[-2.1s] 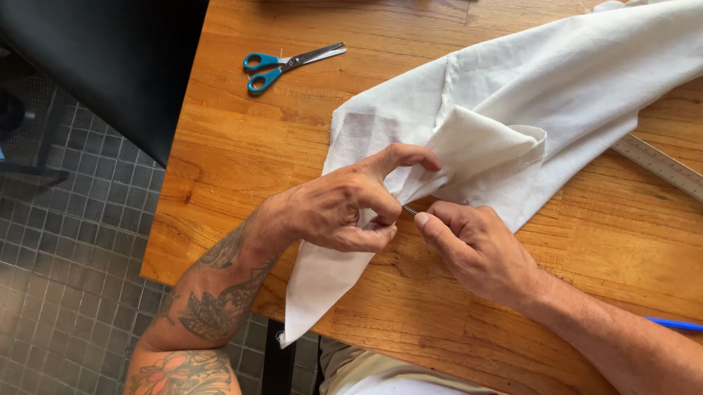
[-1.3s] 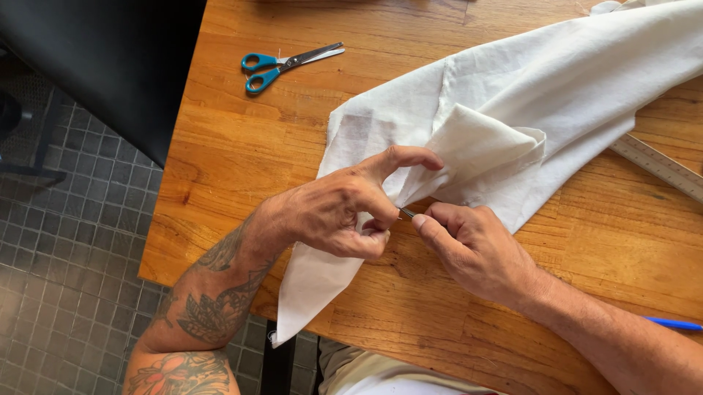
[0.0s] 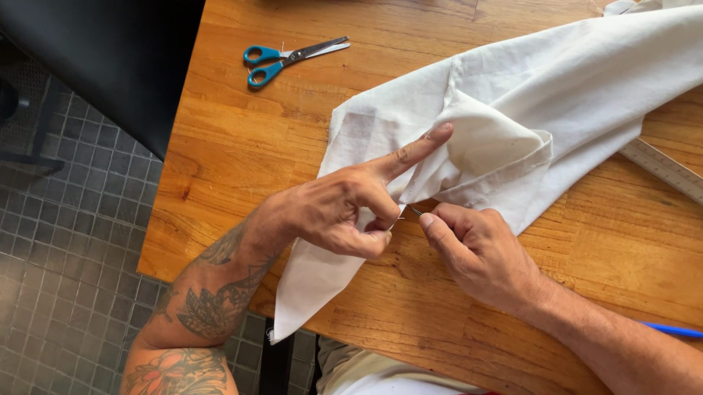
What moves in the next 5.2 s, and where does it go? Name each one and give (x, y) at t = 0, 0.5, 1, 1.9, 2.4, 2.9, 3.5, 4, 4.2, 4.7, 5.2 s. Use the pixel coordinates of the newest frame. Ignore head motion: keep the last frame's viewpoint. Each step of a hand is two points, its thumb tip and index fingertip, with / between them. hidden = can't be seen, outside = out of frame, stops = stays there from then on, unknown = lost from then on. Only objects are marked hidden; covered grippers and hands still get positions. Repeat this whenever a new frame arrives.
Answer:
long white fabric piece with seam: (497, 126) (495, 126) (493, 131) (493, 125) (464, 124) (522, 119) (532, 137) (493, 131) (493, 124) (501, 150) (516, 149)
small dark thread snips: (420, 214) (419, 212) (419, 212) (467, 218) (502, 113) (553, 177) (642, 287) (643, 265) (667, 223) (624, 174) (614, 190)
left hand: (380, 231)/(362, 242) (377, 235)/(368, 246) (378, 235)/(370, 245) (376, 230)/(359, 233) (356, 170)/(356, 145) (329, 78)/(310, 73) (482, 265)/(436, 220) (416, 200)/(421, 198) (414, 225)/(430, 213) (423, 257)/(414, 260) (395, 223)/(388, 220)
right hand: (426, 218)/(458, 248) (426, 216)/(454, 249) (424, 217)/(453, 247) (452, 220)/(458, 220) (447, 147)/(488, 74) (700, 157)/outside (569, 278)/(582, 280) (571, 245)/(594, 244) (604, 199)/(623, 187) (581, 161)/(588, 151) (589, 185)/(598, 145)

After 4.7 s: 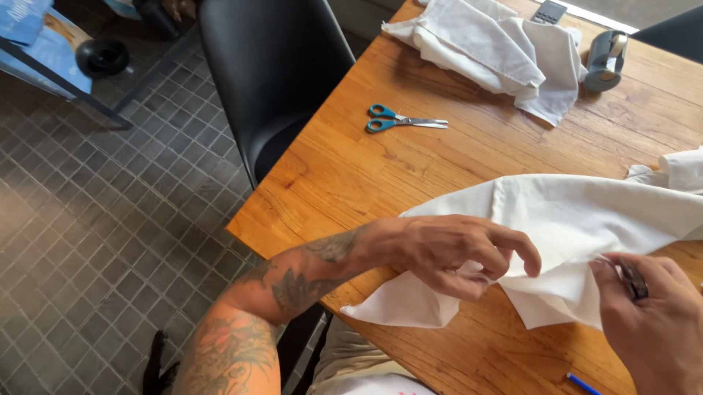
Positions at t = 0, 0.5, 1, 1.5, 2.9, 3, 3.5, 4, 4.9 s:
long white fabric piece with seam: (549, 230) (570, 227) (557, 223) (549, 231) (555, 234) (555, 234) (557, 234) (556, 233) (553, 243)
small dark thread snips: (631, 280) (623, 284) (494, 325) (487, 315) (479, 305) (479, 304) (479, 303) (477, 302) (523, 315)
left hand: (481, 283)/(475, 282) (471, 251)/(462, 249) (469, 263)/(461, 261) (465, 279)/(459, 275) (462, 279)/(459, 279) (463, 278)/(460, 278) (464, 279)/(461, 278) (460, 283)/(460, 279) (464, 286)/(464, 291)
right hand: (601, 261)/(606, 256) (607, 273)/(616, 251) (496, 298)/(459, 305) (491, 304)/(468, 331) (482, 308)/(469, 339) (481, 306)/(468, 337) (482, 305)/(471, 339) (479, 304)/(470, 342) (514, 325)/(506, 288)

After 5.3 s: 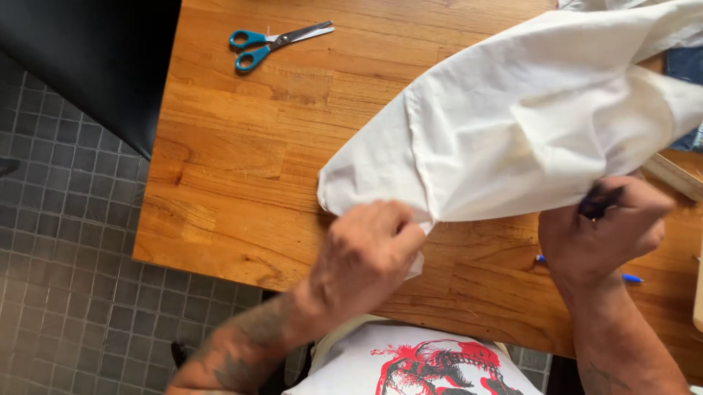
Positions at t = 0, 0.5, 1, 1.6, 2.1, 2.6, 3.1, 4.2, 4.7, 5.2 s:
long white fabric piece with seam: (511, 132) (493, 137) (494, 143) stops
small dark thread snips: (599, 202) (552, 260) (456, 279) (442, 246) (440, 246) (444, 245) (448, 245) (442, 241) (439, 235) (473, 256)
left hand: (406, 233)/(408, 238) (449, 250)/(422, 244) (434, 242)/(428, 245) (433, 243)/(425, 254) (430, 243)/(425, 254) (424, 245)/(421, 252) (433, 248)/(420, 240) (433, 238)/(430, 241) (431, 240)/(428, 242) (421, 236)/(416, 238)
right hand: (576, 173)/(609, 194) (518, 245)/(545, 229) (452, 251)/(440, 277) (447, 247)/(440, 277) (448, 249)/(438, 278) (459, 238)/(448, 264) (455, 246)/(445, 278) (447, 240)/(436, 273) (443, 237)/(437, 271) (435, 253)/(467, 230)

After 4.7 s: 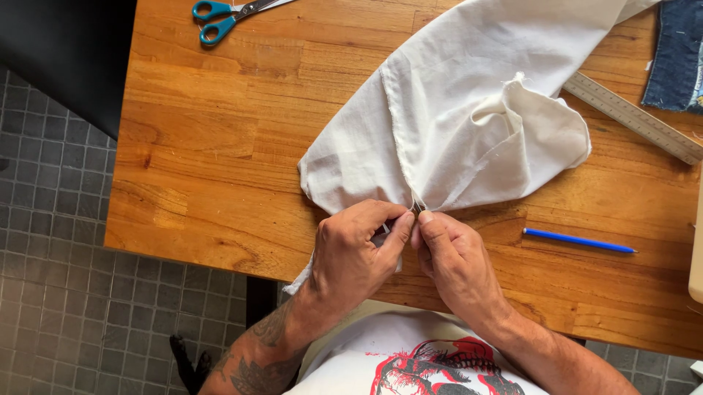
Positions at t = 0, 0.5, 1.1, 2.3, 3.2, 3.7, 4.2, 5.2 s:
long white fabric piece with seam: (472, 113) (470, 114) (472, 108) (462, 91) (478, 62) (483, 63) (489, 65) (488, 70)
small dark thread snips: (421, 213) (455, 233) (496, 202) (536, 126) (452, 161) (418, 168) (413, 165) (411, 167)
left hand: (409, 216)/(407, 219) (399, 212)/(394, 215) (392, 214)/(379, 223) (419, 161)/(413, 162) (393, 160)/(374, 162) (403, 158)/(373, 165) (411, 159)/(410, 157) (405, 162)/(387, 170)
right hand: (425, 214)/(420, 250) (417, 232)/(448, 205) (465, 196)/(479, 204) (509, 139)/(530, 139) (467, 161)/(448, 169) (423, 178)/(430, 195) (421, 177)/(444, 198) (417, 178)/(435, 193)

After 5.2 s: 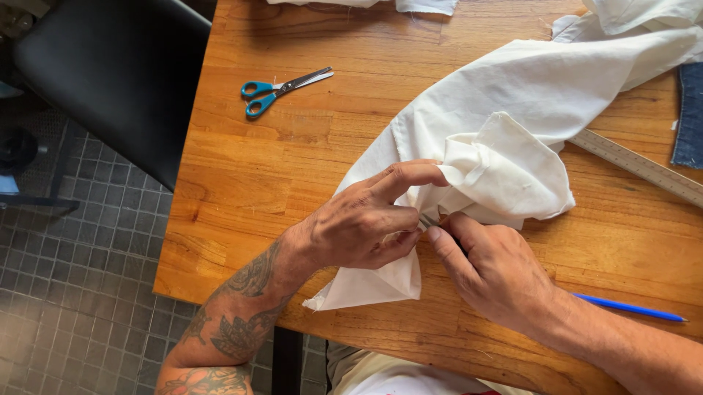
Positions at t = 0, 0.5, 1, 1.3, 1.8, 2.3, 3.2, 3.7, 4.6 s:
small dark thread snips: (428, 224) (429, 224) (432, 225) (436, 223) (441, 231) (438, 226) (476, 190) (483, 180) (469, 180)
left hand: (418, 225)/(402, 232) (415, 225)/(399, 234) (416, 223)/(398, 234) (410, 228)/(391, 242) (414, 226)/(395, 235) (414, 228)/(401, 239) (421, 236)/(392, 249) (426, 242)/(394, 224) (428, 256)/(401, 254)
right hand: (434, 235)/(453, 249) (434, 236)/(449, 246) (432, 233)/(444, 240) (436, 231)/(453, 245) (432, 232)/(456, 245) (433, 228)/(455, 245) (444, 180)/(452, 197) (456, 175)/(462, 181) (444, 185)/(452, 190)

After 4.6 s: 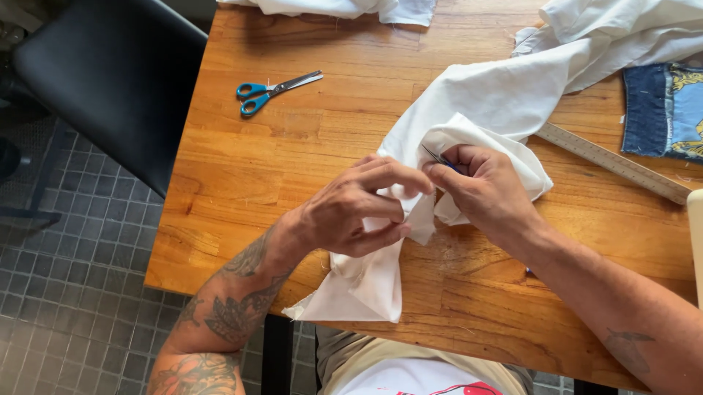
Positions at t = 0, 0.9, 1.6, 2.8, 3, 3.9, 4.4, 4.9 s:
long white fabric piece with seam: (467, 132) (452, 137) (455, 139) stops
small dark thread snips: (446, 163) (408, 204) (407, 202) (427, 213) (426, 207) (425, 210) (425, 212) (429, 217)
left hand: (411, 228)/(387, 229) (395, 203)/(375, 208) (400, 204)/(375, 213) (394, 208)/(374, 215) (395, 209)/(374, 217) (394, 216)/(374, 219) (388, 219)/(371, 223) (378, 222)/(361, 225)
right hand: (424, 168)/(431, 173) (412, 203)/(421, 231) (412, 200)/(425, 231) (415, 207)/(431, 230) (419, 203)/(433, 226) (416, 205)/(432, 227) (415, 208)/(442, 231) (415, 212)/(441, 231)

